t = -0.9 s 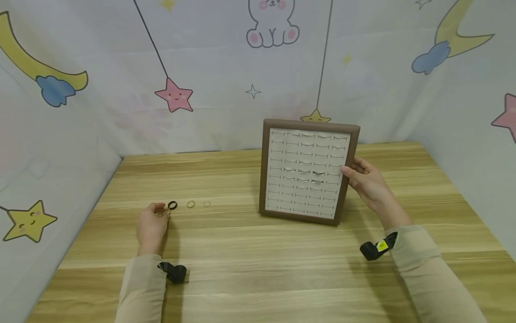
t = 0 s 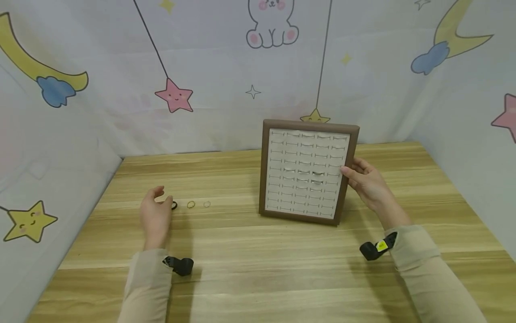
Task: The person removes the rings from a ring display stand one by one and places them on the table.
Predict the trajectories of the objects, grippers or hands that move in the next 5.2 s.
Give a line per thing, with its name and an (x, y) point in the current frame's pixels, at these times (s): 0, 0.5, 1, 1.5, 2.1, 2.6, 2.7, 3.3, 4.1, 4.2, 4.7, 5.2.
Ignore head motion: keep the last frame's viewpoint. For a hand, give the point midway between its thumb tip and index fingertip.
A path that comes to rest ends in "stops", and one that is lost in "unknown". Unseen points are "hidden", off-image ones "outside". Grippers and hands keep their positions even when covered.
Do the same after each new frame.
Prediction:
thin metal ring: (318, 173) (318, 173) (318, 173) (318, 173) (318, 173) (318, 173) (318, 173) (319, 174) (318, 176) (317, 175) (315, 172) (283, 164)
left hand: (165, 191) (190, 168) (234, 158) (272, 162) (301, 172) (312, 175) (312, 175) (314, 176) (313, 179) (313, 179) (309, 174) (279, 163)

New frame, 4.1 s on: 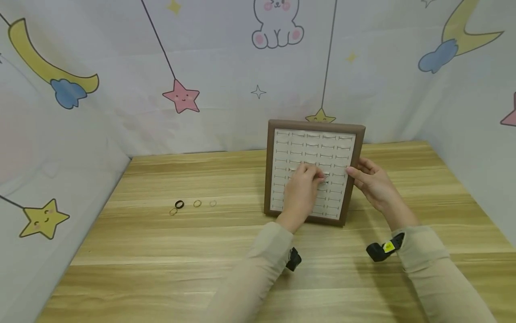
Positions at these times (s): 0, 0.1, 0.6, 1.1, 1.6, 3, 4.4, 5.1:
thin metal ring: (323, 175) (323, 175) (320, 171) (288, 163) (256, 163) (194, 195) (191, 210) (191, 210)
left hand: (318, 178) (318, 179) (314, 173) (284, 162) (253, 164) (191, 194) (189, 208) (205, 188)

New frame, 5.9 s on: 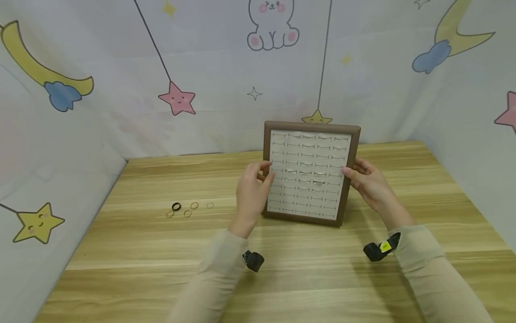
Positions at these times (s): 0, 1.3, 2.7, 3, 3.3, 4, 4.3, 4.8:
silver band ring: (318, 183) (319, 183) (320, 185) (316, 185) (308, 181) (262, 176) (243, 184) (219, 199)
left hand: (269, 169) (316, 185) (315, 188) (311, 188) (303, 183) (259, 175) (242, 183) (218, 197)

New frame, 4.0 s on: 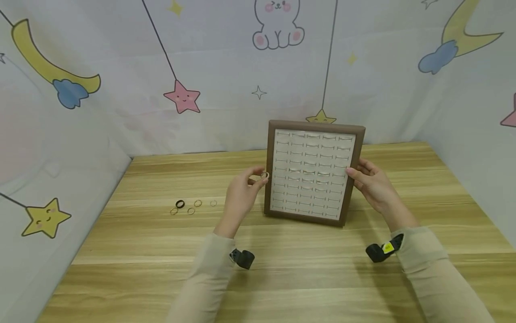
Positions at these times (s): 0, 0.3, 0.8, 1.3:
silver band ring: (265, 175) (246, 183) (223, 197) (213, 207)
left hand: (263, 174) (245, 181) (221, 196) (211, 206)

